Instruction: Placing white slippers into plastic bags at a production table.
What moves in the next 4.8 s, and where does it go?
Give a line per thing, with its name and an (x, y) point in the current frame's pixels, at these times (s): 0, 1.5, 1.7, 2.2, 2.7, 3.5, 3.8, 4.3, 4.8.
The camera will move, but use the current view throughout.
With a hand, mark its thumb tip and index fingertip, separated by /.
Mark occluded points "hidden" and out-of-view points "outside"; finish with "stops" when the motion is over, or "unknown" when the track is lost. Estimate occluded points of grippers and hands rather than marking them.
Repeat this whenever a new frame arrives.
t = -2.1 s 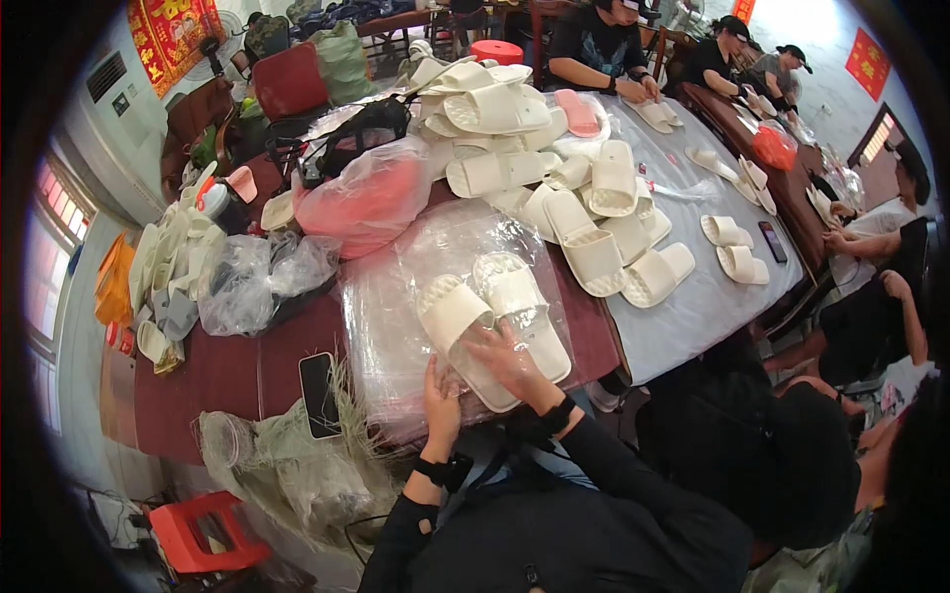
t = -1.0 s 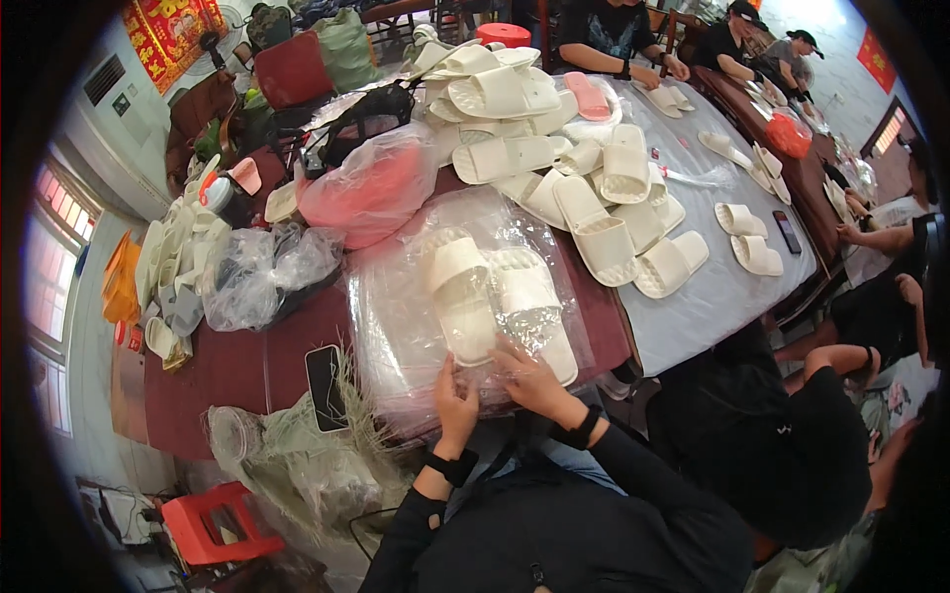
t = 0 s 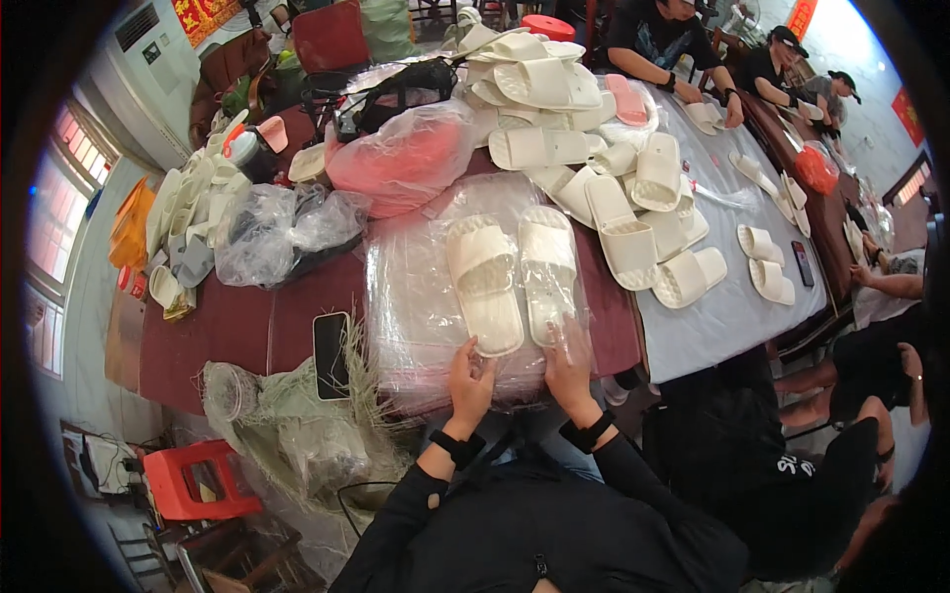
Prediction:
pair of white slippers: (515, 282) (514, 286) (518, 283) (528, 280) (491, 294) (505, 302) (499, 301) stops
clear plastic bag: (515, 294) (515, 296) (519, 292) (529, 289) (487, 301) (505, 311) (498, 310) stops
left hand: (493, 362)/(475, 340) (510, 377)/(499, 337) (497, 358)/(506, 336) (492, 363)/(522, 361) (438, 337)/(487, 328) (482, 378)/(494, 368) (473, 351)/(494, 349) (497, 403)/(506, 366) (467, 344)/(508, 345)
right hand: (551, 349)/(554, 324) (529, 367)/(533, 343) (509, 386)/(534, 339) (554, 345)/(554, 332) (503, 357)/(507, 341) (495, 376)/(505, 371) (526, 380)/(526, 357) (498, 374)/(500, 348) (486, 410)/(483, 392)

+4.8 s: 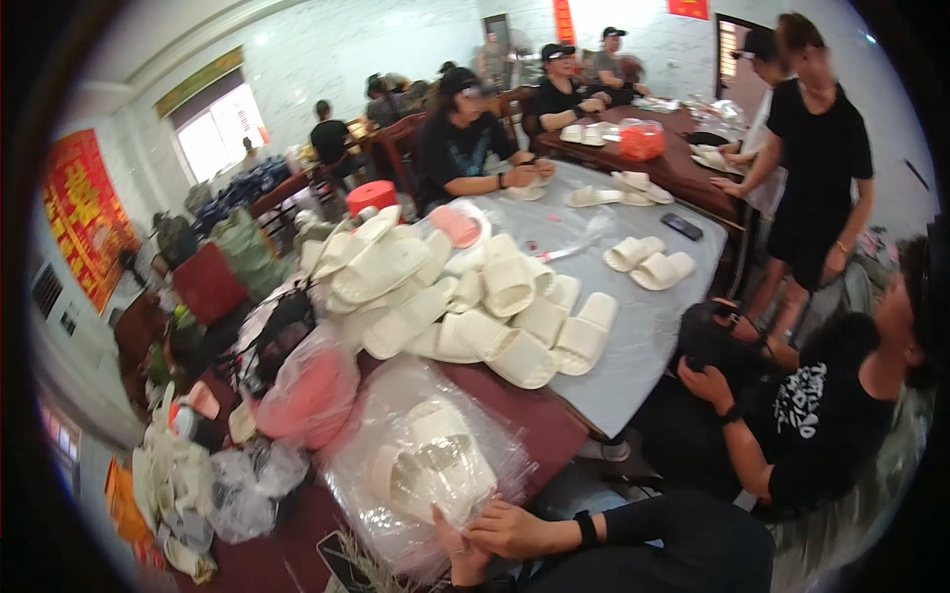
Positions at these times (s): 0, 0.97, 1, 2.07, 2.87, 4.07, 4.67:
pair of white slippers: (433, 466) (222, 549) (211, 568) outside outside hidden hidden
clear plastic bag: (438, 473) (231, 555) (221, 574) outside outside hidden hidden
left hand: (437, 507)/(472, 488) (331, 578)/(347, 587) outside outside outside outside (451, 512)/(434, 493)
right hand: (483, 546)/(469, 536) (495, 481)/(486, 456) (492, 478)/(482, 453) (501, 455)/(492, 433) (502, 454)/(492, 432) (498, 472)/(487, 449) (503, 468)/(491, 445)

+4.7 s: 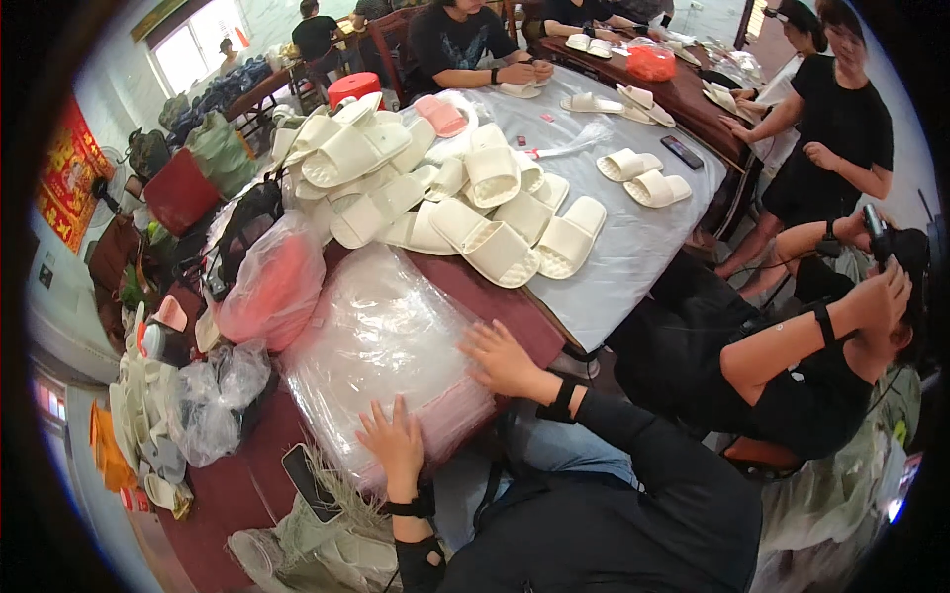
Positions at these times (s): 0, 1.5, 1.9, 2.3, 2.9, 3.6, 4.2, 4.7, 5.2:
pair of white slippers: (527, 242) (511, 268) (519, 284) (519, 294) (483, 399) (498, 433) (491, 425) (499, 405) (501, 380)
right hand: (471, 374)/(460, 348) (521, 285)/(509, 256) (504, 290)/(512, 278) (512, 290)/(529, 297) (505, 356)/(488, 379) (506, 379)/(496, 416) (493, 386)/(491, 411) (508, 367)/(494, 389) (511, 356)/(488, 370)

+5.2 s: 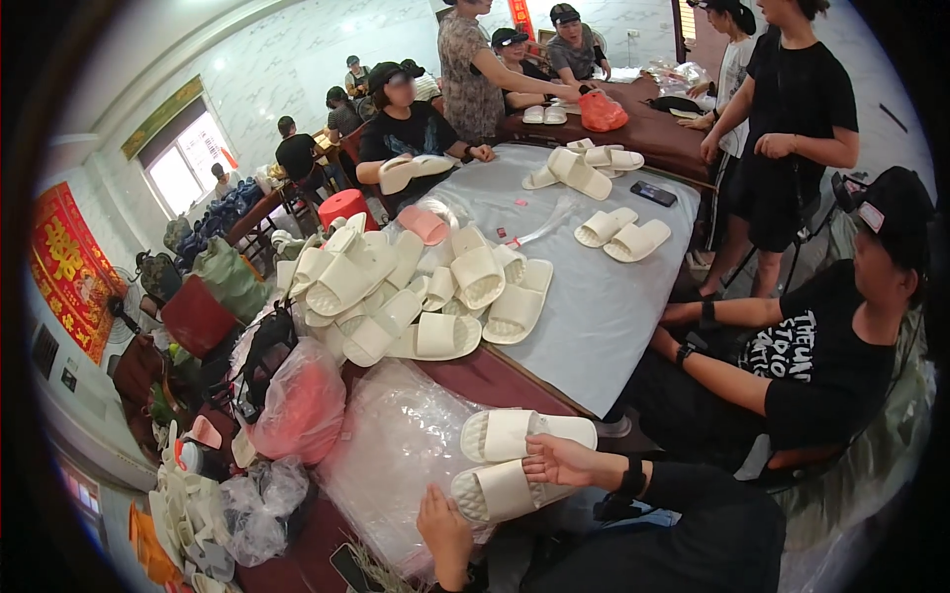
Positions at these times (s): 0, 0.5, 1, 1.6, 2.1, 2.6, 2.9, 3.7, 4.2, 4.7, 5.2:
pair of white slippers: (521, 463) (516, 459) (475, 443) (465, 444) (454, 438) (465, 435) (461, 432) (453, 428) (450, 430) (453, 434) (436, 435)
clear plastic bag: (416, 460) (434, 462) (442, 443) (449, 443) (449, 441) (467, 441) (463, 437) (458, 434) (455, 437) (462, 445) (444, 448)
left hand: (453, 501)/(434, 484) (485, 487)/(475, 461) (473, 496)/(434, 482) (467, 503)/(444, 491) (481, 503)/(460, 489) (484, 505)/(461, 493) (486, 501)/(461, 489) (486, 503)/(459, 489) (501, 510)/(470, 493) (491, 506)/(494, 508) (490, 509)/(486, 499)
right hand: (527, 438)/(510, 455) (520, 474)/(501, 464) (507, 458)/(498, 446) (478, 443)/(472, 437) (469, 436)/(460, 427) (504, 474)/(484, 454) (494, 478)/(476, 468) (519, 461)/(494, 448) (520, 464)/(506, 447) (551, 440)/(542, 403) (498, 476)/(467, 462)

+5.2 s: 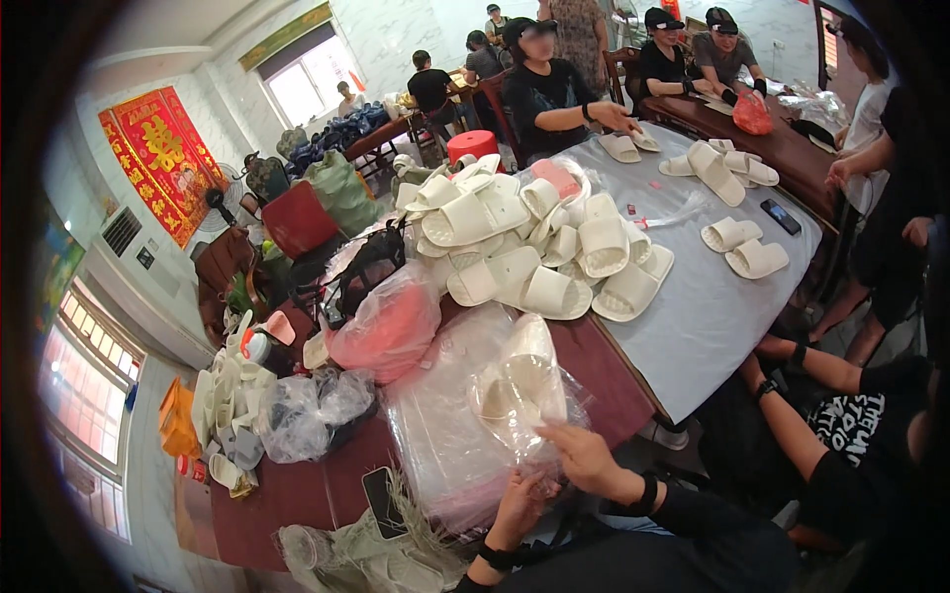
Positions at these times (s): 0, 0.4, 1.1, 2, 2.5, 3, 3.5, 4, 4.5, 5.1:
pair of white slippers: (520, 388) (469, 418) (482, 438) outside outside outside hidden hidden hidden hidden
clear plastic bag: (522, 403) (471, 427) (489, 445) outside outside outside hidden hidden hidden hidden
left hand: (540, 476)/(539, 466) (531, 479)/(525, 462) (502, 477)/(546, 474) (361, 545)/(351, 523) outside outside (386, 591)/(371, 589) (369, 580)/(378, 583) (420, 559)/(415, 564) (504, 484)/(494, 463)
right hand: (564, 447)/(542, 423) (527, 490)/(510, 463) (538, 449)/(526, 439) (514, 512)/(484, 493) (534, 469)/(514, 455) (533, 473)/(513, 462) (535, 476)/(518, 466) (530, 468)/(515, 452) (539, 452)/(530, 434) (590, 360)/(589, 340)

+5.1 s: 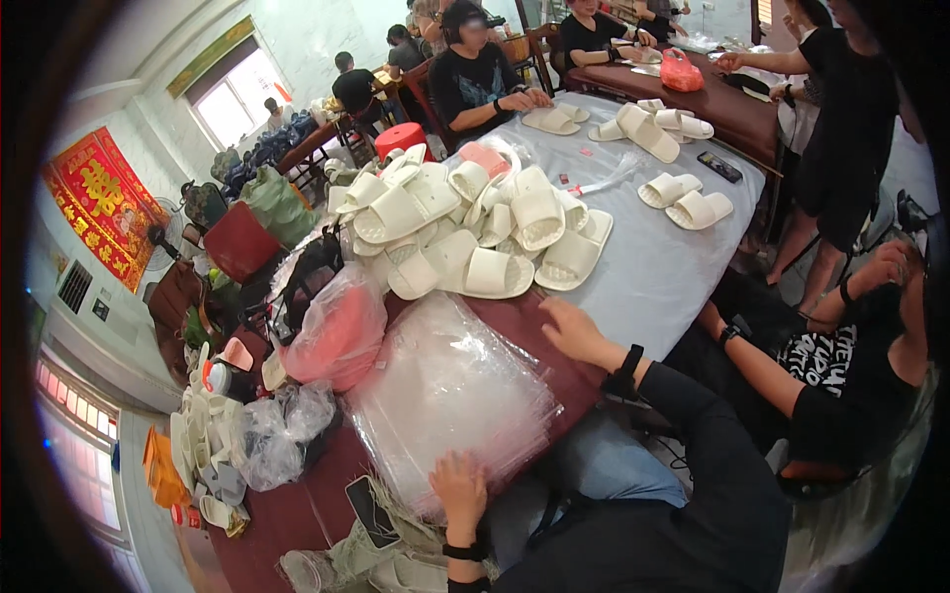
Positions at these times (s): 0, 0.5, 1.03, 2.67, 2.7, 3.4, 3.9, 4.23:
white slipper: (573, 251) (573, 251) (575, 251) (613, 264) (615, 262) (610, 357) (608, 369) (604, 370)
white slipper: hidden hidden hidden (595, 287) (597, 284) (598, 310) stops
left hand: (482, 471)/(468, 453) (497, 465)/(478, 448) (500, 462)/(479, 446) (499, 463)/(479, 445) (499, 463)/(479, 445) (499, 463)/(478, 445) (484, 463)/(463, 445) (464, 463)/(450, 436)
right hand: (543, 334)/(539, 314) (575, 257)/(597, 235) (572, 262)/(593, 237) (626, 233)/(610, 235) (632, 227)/(615, 229) (611, 331)/(608, 327) (604, 356)/(629, 326) (606, 345)/(624, 312)

